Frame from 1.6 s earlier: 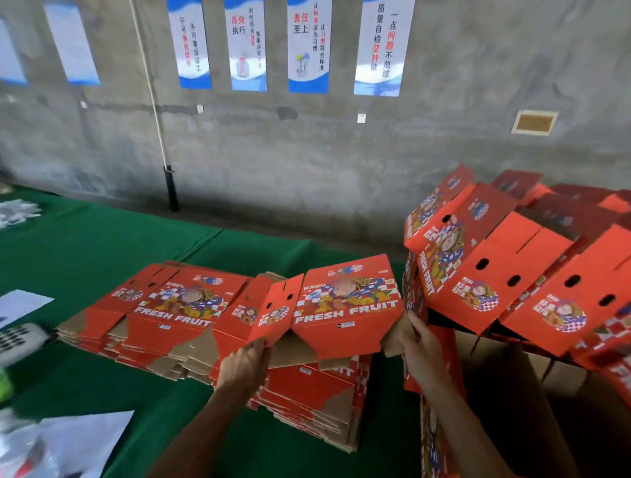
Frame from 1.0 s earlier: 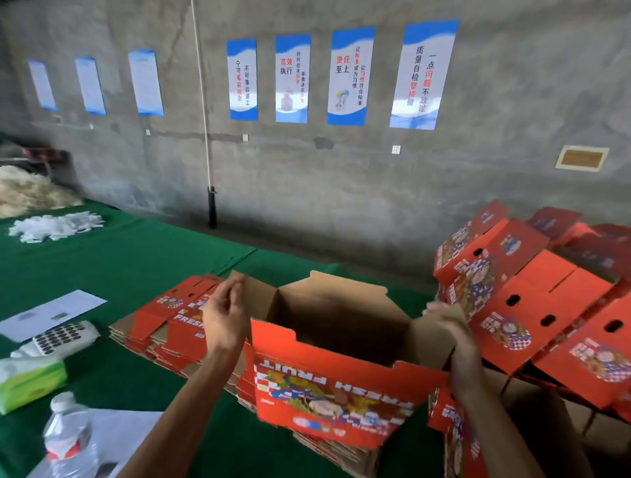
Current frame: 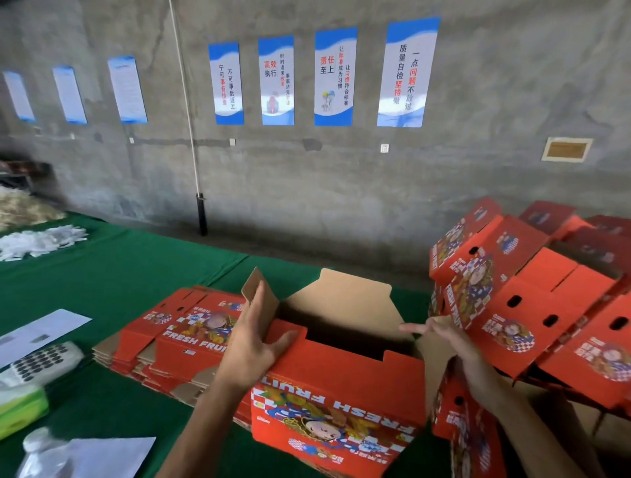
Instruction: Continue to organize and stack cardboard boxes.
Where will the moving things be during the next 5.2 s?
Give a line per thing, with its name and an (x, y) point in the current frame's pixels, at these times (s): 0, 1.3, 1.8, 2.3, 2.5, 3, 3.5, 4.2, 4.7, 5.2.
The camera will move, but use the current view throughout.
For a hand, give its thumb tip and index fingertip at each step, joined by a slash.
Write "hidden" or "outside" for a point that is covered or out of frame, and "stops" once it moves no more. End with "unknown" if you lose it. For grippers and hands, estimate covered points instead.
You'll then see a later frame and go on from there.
red Fresh Fruit cardboard box: (340, 384) (329, 385) (324, 382) (328, 355) (325, 315) (387, 276) outside outside outside (577, 410)
left hand: (299, 334)/(266, 279) (305, 328)/(291, 294) (301, 324)/(285, 291) (290, 306)/(271, 279) (268, 260)/(259, 249) (292, 252)/(297, 244) outside/(573, 259) (628, 444)/(605, 422) (585, 417)/(584, 399) (351, 352)/(345, 334)
right hand: (436, 317)/(412, 325) (367, 318)/(362, 313) (387, 377)/(385, 410) (393, 388)/(383, 408) (397, 335)/(387, 335) (493, 316)/(499, 284) outside outside outside (404, 375)/(433, 353)

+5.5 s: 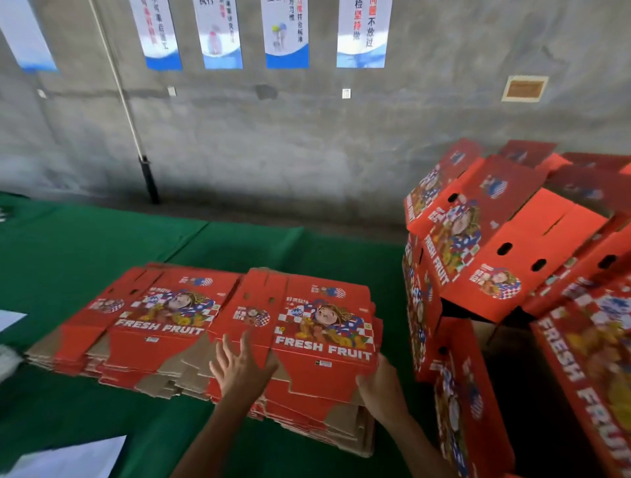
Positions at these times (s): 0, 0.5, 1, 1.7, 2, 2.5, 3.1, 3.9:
red Fresh Fruit cardboard box: (301, 330) (302, 331) (308, 299) (312, 354) (307, 359) (314, 350) (304, 356) (299, 348)
left hand: (279, 357)/(242, 327) (265, 373)/(230, 349) (219, 351)/(220, 356) (169, 303)/(198, 278) (255, 315)/(214, 281) (282, 323)/(275, 286) (253, 307)/(250, 290) (247, 291)/(245, 265)
right hand: (355, 370)/(361, 359) (361, 367)/(366, 373) (387, 335)/(385, 311) (414, 303)/(402, 319) (402, 301)/(381, 307) (359, 325)/(354, 269) (329, 327)/(338, 282) (365, 348)/(362, 371)

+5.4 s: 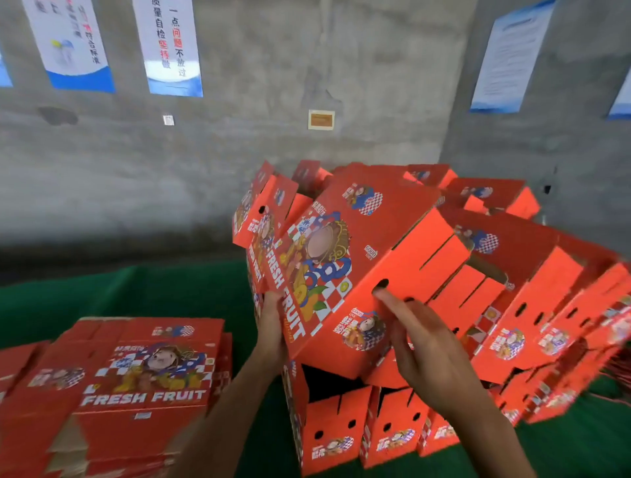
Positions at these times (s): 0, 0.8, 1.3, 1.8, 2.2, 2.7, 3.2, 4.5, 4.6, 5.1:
red Fresh Fruit cardboard box: (360, 268) (347, 292) stops
red Fresh Fruit cardboard box: (128, 379) (128, 379) (128, 379) (128, 379) (117, 379) (80, 350) (41, 358) (114, 346) (111, 349) (115, 361)
left hand: (288, 290)/(307, 296) (266, 295)/(260, 280) (149, 352)/(133, 332) (81, 431)/(8, 412) (59, 424)/(14, 416) outside outside (62, 314)/(91, 298) (76, 316)/(100, 304) (69, 303)/(70, 304)
right hand: (394, 329)/(379, 289) (321, 314)/(323, 277) (180, 355)/(206, 311) (176, 424)/(204, 391) (176, 424)/(196, 414) (187, 372)/(181, 359) (193, 288)/(189, 272) (169, 285)/(179, 270) (151, 313)/(171, 273) (136, 327)/(165, 296)

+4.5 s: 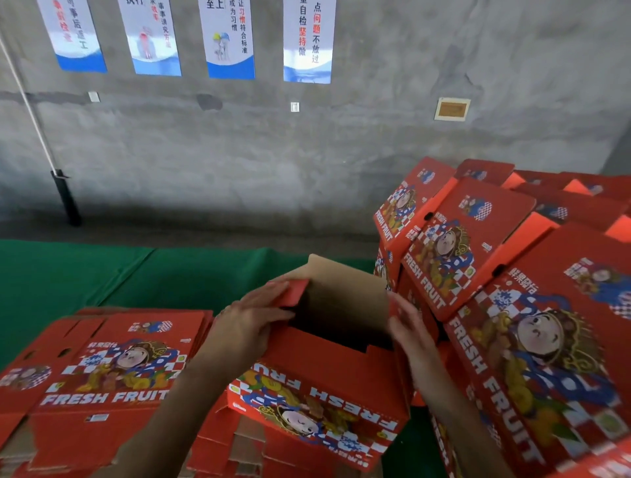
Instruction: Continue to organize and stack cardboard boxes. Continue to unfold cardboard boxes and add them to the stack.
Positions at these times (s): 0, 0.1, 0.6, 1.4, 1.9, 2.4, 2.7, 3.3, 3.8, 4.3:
red Fresh Fruit cardboard box: (320, 367) (323, 371) (315, 380) (306, 365) (286, 314) (315, 210) (338, 228) (360, 253) (362, 267) (362, 267)
left hand: (272, 316)/(297, 304) (292, 326)/(308, 314) (279, 306)/(275, 305) (280, 299)/(274, 285) (248, 267)/(246, 246) (300, 256)/(297, 244) (320, 247)/(326, 249) (344, 269)/(355, 272) (265, 322)/(243, 304) (255, 405)/(216, 376)
right hand: (388, 312)/(386, 290) (364, 340)/(382, 295) (345, 351)/(357, 313) (389, 344)/(372, 394) (386, 311)/(369, 324) (315, 292)/(317, 278) (325, 282)/(331, 271) (346, 290)/(353, 281) (338, 349)/(362, 332) (335, 433)/(351, 409)

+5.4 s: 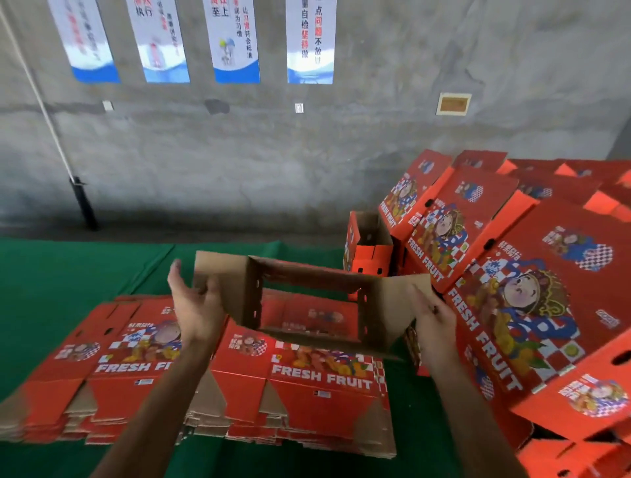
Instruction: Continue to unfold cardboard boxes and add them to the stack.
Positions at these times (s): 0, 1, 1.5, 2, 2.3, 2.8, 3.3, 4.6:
red Fresh Fruit cardboard box: (311, 304) (322, 341) (319, 352) (311, 347) (304, 341) (289, 332) (308, 233) (333, 236)
left hand: (213, 279)/(184, 262) (303, 301)/(305, 259) (285, 279)/(285, 260) (283, 283)/(284, 274) (274, 281)/(277, 269) (241, 279)/(251, 267) (273, 238)/(277, 246) (301, 299)/(298, 284)
right hand: (408, 289)/(405, 285) (363, 298)/(357, 288) (352, 307)/(359, 299) (395, 285)/(384, 296) (372, 331)/(367, 342) (364, 330)/(354, 319) (304, 289)/(296, 264) (335, 304)/(348, 290)

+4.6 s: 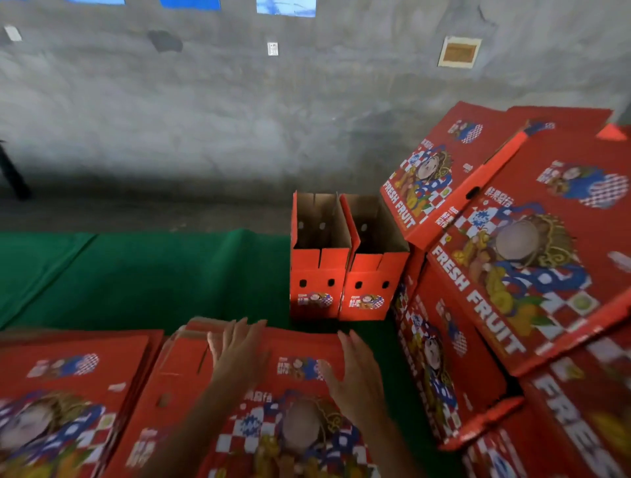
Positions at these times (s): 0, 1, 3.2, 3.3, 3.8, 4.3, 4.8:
red Fresh Fruit cardboard box: (271, 419) (267, 477) outside outside outside outside outside
left hand: (266, 344)/(262, 318) outside outside outside outside outside outside/(105, 438)
right hand: (320, 360)/(340, 329) outside outside/(545, 438) outside/(481, 473) outside/(400, 410) outside/(306, 427) outside

